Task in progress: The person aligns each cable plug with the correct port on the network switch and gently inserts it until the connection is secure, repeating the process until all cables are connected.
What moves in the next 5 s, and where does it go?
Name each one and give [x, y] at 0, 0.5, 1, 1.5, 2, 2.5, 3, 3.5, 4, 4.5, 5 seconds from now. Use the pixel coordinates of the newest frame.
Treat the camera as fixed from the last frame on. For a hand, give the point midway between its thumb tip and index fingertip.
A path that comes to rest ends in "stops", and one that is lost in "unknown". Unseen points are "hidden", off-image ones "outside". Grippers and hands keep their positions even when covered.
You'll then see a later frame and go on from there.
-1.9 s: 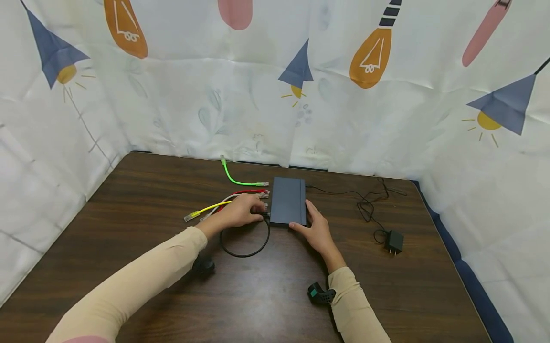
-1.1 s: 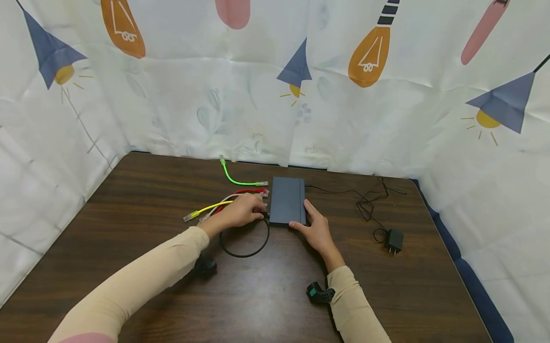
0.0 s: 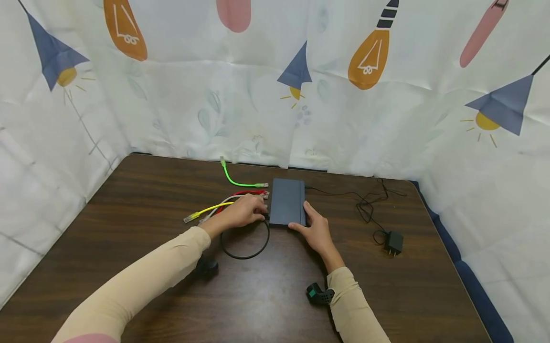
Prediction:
left hand: [257, 219] [256, 219] [256, 212] [254, 209] stops

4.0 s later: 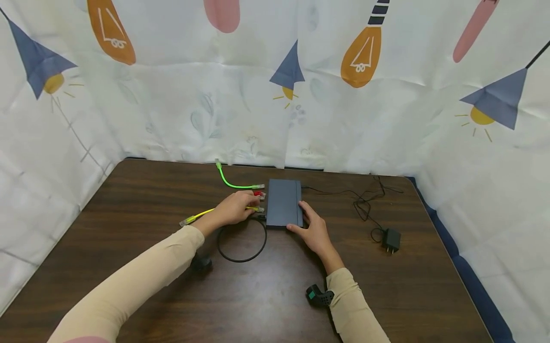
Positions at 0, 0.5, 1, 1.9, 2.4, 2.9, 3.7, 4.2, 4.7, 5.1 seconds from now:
yellow ethernet cable: [208, 211] [208, 211] [207, 212] [211, 211] [212, 210] [213, 210] [213, 210] [214, 212] [199, 217] [196, 218]

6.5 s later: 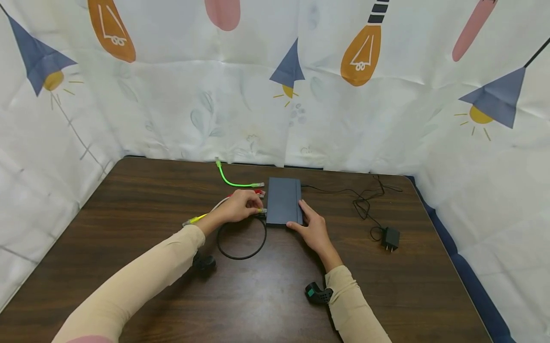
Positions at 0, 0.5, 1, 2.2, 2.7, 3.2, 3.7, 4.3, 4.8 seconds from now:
yellow ethernet cable: [198, 218] [195, 220] [258, 211] stops

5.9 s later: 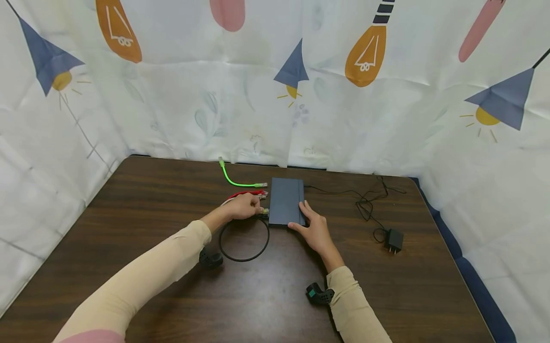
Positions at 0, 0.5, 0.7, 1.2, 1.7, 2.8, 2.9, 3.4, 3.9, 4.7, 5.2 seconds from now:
white ethernet cable: [227, 201] [227, 201] [227, 201] [227, 201] [258, 197] [259, 197] [259, 198] [262, 201] stops
left hand: [249, 213] [250, 215] [250, 215] [249, 207] [245, 199] [246, 199] [246, 200] [247, 202] stops

